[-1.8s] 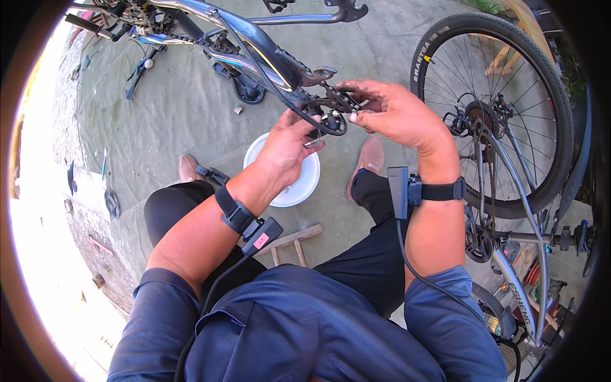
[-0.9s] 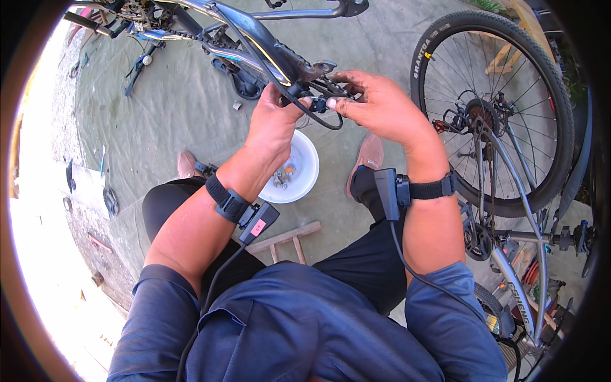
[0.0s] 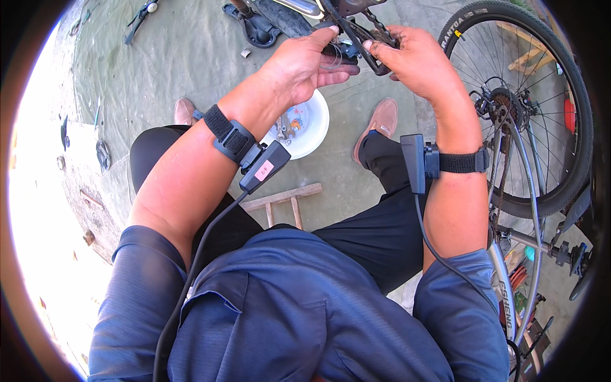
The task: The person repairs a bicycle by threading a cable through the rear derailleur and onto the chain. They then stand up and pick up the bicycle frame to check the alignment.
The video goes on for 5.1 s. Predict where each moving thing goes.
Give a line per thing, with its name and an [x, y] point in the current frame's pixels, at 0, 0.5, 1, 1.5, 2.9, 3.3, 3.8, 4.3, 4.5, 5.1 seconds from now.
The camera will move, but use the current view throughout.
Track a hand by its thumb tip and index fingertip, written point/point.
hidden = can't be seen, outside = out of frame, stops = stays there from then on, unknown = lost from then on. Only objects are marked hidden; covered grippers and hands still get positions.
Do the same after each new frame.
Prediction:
black rear derailleur: [353, 46] [343, 33] [339, 31] [345, 34] [340, 35] [346, 37] stops
greasy bicycle chain: [376, 23] [359, 28] outside outside outside outside stops
left hand: [335, 29]/[346, 40] [330, 16]/[333, 13] [331, 14]/[325, 10] [326, 12]/[321, 7] [330, 18]/[324, 13] [335, 21]/[324, 16] [344, 50]/[320, 27] stops
right hand: [370, 45]/[377, 50] [358, 41]/[366, 45] [358, 21]/[362, 15] [366, 16]/[371, 16] [352, 13]/[356, 12] [359, 11]/[362, 10] [361, 9]/[364, 9] [360, 8]/[364, 10] [360, 9]/[364, 9] [370, 12]/[368, 12]

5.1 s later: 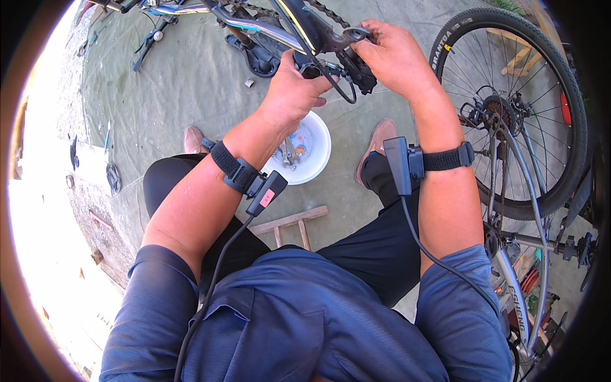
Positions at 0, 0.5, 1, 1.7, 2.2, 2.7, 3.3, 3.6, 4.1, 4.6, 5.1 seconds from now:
black rear derailleur: [340, 70] [339, 71] [336, 72] [333, 72] [330, 71] [331, 71] [335, 73] [335, 75] [336, 75] [338, 70] [322, 69]
greasy bicycle chain: [332, 15] [329, 14] [327, 15] [305, 4] [303, 5] [303, 4] [312, 13] [313, 12] [313, 16] [313, 19] [233, 0]
left hand: [337, 79]/[312, 56] [336, 80]/[310, 57] [333, 81]/[314, 57] [327, 58]/[321, 54] [312, 52]/[313, 56] [315, 52]/[314, 55] [317, 54]/[315, 53] [318, 55]/[314, 54] [319, 57]/[317, 55] [320, 52]/[320, 44] [320, 52]/[319, 41]
right hand: [359, 41]/[357, 41] [348, 41]/[352, 38] [347, 41]/[350, 42] [340, 38]/[348, 39] [336, 38]/[346, 42] [338, 39]/[349, 45] [342, 43]/[345, 47] [343, 42]/[347, 46] [341, 46]/[344, 47] [345, 48]/[344, 45] [329, 54]/[331, 21]

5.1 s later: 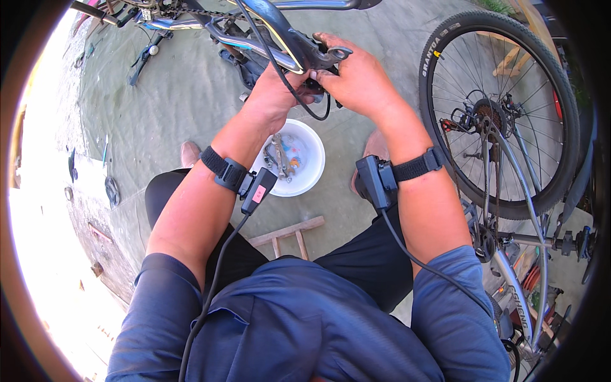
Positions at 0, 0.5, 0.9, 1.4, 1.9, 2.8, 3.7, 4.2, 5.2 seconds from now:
black rear derailleur: [312, 84] [317, 87] [313, 79] [310, 62] [303, 51] [297, 53] [295, 50] [291, 47] [294, 53]
greasy bicycle chain: [224, 19] [272, 18] [274, 14] [265, 29] [258, 20] [288, 4] outside [293, 2] outside
left hand: [310, 67]/[309, 56] [315, 74]/[305, 71] [314, 69]/[313, 74] [313, 63]/[304, 56] [316, 64]/[301, 49] [310, 59]/[305, 42] [308, 59]/[301, 41] [305, 56]/[298, 39] [314, 59]/[310, 44]
right hand: [319, 69]/[320, 36] [319, 61]/[314, 53] [317, 60]/[317, 49] [324, 51]/[322, 46] [338, 60]/[330, 43] [340, 44]/[337, 32] [364, 80]/[354, 36] [369, 85]/[366, 42] [345, 41]/[348, 25]

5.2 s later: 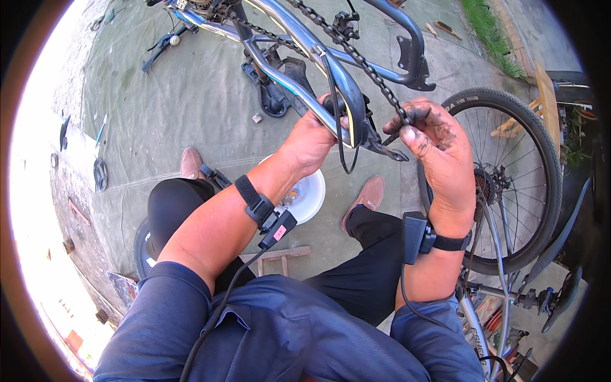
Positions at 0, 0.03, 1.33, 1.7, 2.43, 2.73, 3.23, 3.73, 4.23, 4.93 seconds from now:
black rear derailleur: [334, 107] [335, 107] [381, 133] [379, 129] [423, 125] [441, 129] [419, 153] [398, 156] [398, 152] [415, 142]
greasy bicycle chain: [361, 62] [362, 60] [352, 80] [359, 77] [410, 57] [428, 48] [404, 53] [376, 58] [369, 73] [406, 67]
left hand: [353, 119]/[351, 101] [354, 120]/[352, 102] [374, 147]/[377, 131] [374, 146]/[377, 131] [363, 168]/[355, 153] [360, 149]/[342, 131] [355, 145]/[357, 148] [353, 159]/[367, 138] [362, 153]/[364, 136] [356, 128]/[364, 135]
right hand: [400, 133]/[405, 114] [400, 129]/[404, 112] [399, 143]/[381, 100] [381, 133]/[377, 101] [440, 123]/[428, 91] [463, 125]/[446, 92] [442, 146]/[429, 111] [419, 153]/[409, 123] [437, 170]/[431, 141] [458, 155]/[455, 141]

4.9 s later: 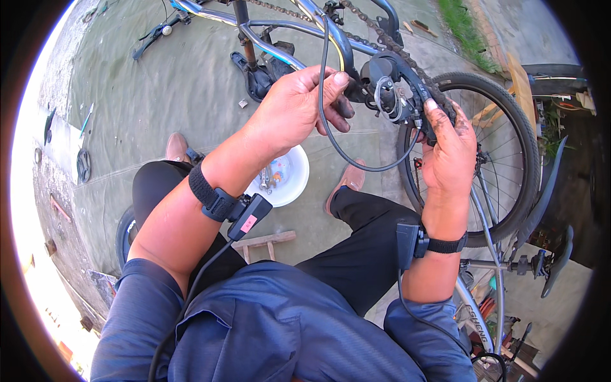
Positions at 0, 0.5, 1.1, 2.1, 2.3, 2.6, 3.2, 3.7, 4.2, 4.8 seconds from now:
black rear derailleur: [393, 91] [393, 87] [391, 89] [393, 88] [393, 88] [389, 86] [373, 84] [374, 84] [377, 89] [380, 89]
greasy bicycle chain: [382, 34] [383, 31] [376, 33] [375, 30] [374, 30] [369, 27] [368, 30] [365, 23] [357, 19] [355, 14]
left hand: [344, 75]/[349, 89] [354, 99]/[359, 92] [362, 99]/[360, 88] [361, 102]/[361, 99] [362, 103]/[361, 98] [362, 95]/[358, 84] [337, 78]/[341, 75] [338, 77]/[345, 75] [351, 85]/[349, 80] [354, 90]/[352, 81]
right hand: [432, 100]/[428, 93] [429, 104]/[432, 91] [424, 102]/[428, 92] [428, 103]/[430, 90] [427, 103]/[430, 91] [425, 102]/[426, 91] [411, 95]/[412, 82] [416, 100]/[415, 88] [420, 100]/[419, 85] [430, 106]/[425, 91]

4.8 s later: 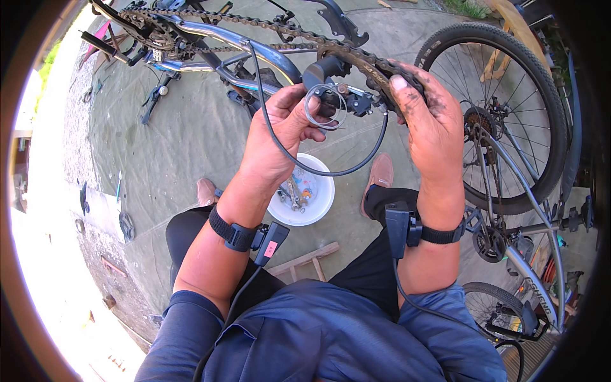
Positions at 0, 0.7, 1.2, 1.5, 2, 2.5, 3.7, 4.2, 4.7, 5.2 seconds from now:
black rear derailleur: [342, 86] [341, 87] [343, 86] [335, 88] [329, 86] [335, 87] [340, 88] [340, 93] [343, 99] [343, 98]
greasy bicycle chain: [277, 28] [278, 29] [282, 29] [287, 35] [288, 34] [289, 33] [276, 31] [283, 33] [285, 38] [285, 39]
left hand: [315, 98]/[320, 87] [311, 99]/[319, 90] [307, 99]/[316, 90] [297, 96]/[310, 89] [295, 97]/[308, 88] [296, 95]/[308, 87] [304, 101]/[312, 90] [316, 113]/[313, 94] [308, 118]/[307, 100] [304, 113]/[305, 98]
right hand: [396, 82]/[388, 67] [397, 84]/[388, 71] [394, 83]/[386, 72] [384, 81]/[376, 75] unknown

